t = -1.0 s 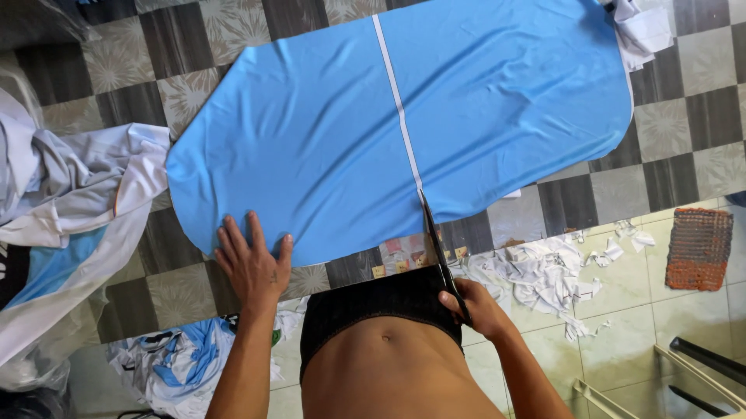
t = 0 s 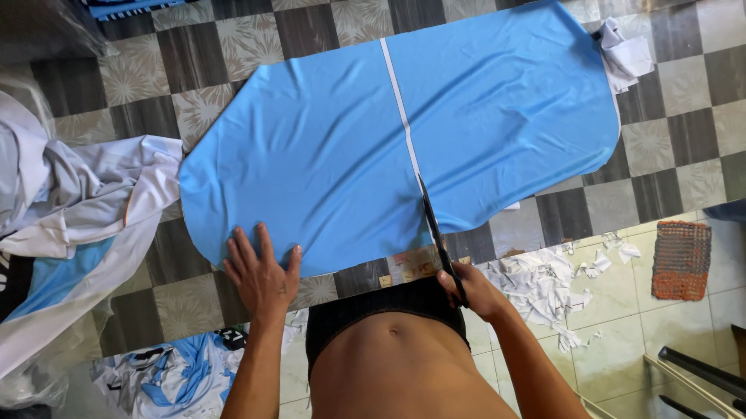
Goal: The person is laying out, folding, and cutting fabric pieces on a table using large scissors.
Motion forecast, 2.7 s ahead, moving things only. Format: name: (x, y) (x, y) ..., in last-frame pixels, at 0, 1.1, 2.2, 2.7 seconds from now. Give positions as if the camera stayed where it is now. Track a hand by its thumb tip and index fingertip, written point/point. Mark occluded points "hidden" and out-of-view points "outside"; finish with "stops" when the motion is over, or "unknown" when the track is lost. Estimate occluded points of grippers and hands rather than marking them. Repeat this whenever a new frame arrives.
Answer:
large black scissors: (441, 244) (432, 210) (418, 158) (417, 140)
right hand: (434, 272)/(444, 288) (426, 231)/(439, 250) (412, 176)/(426, 198) (410, 159)/(426, 178)

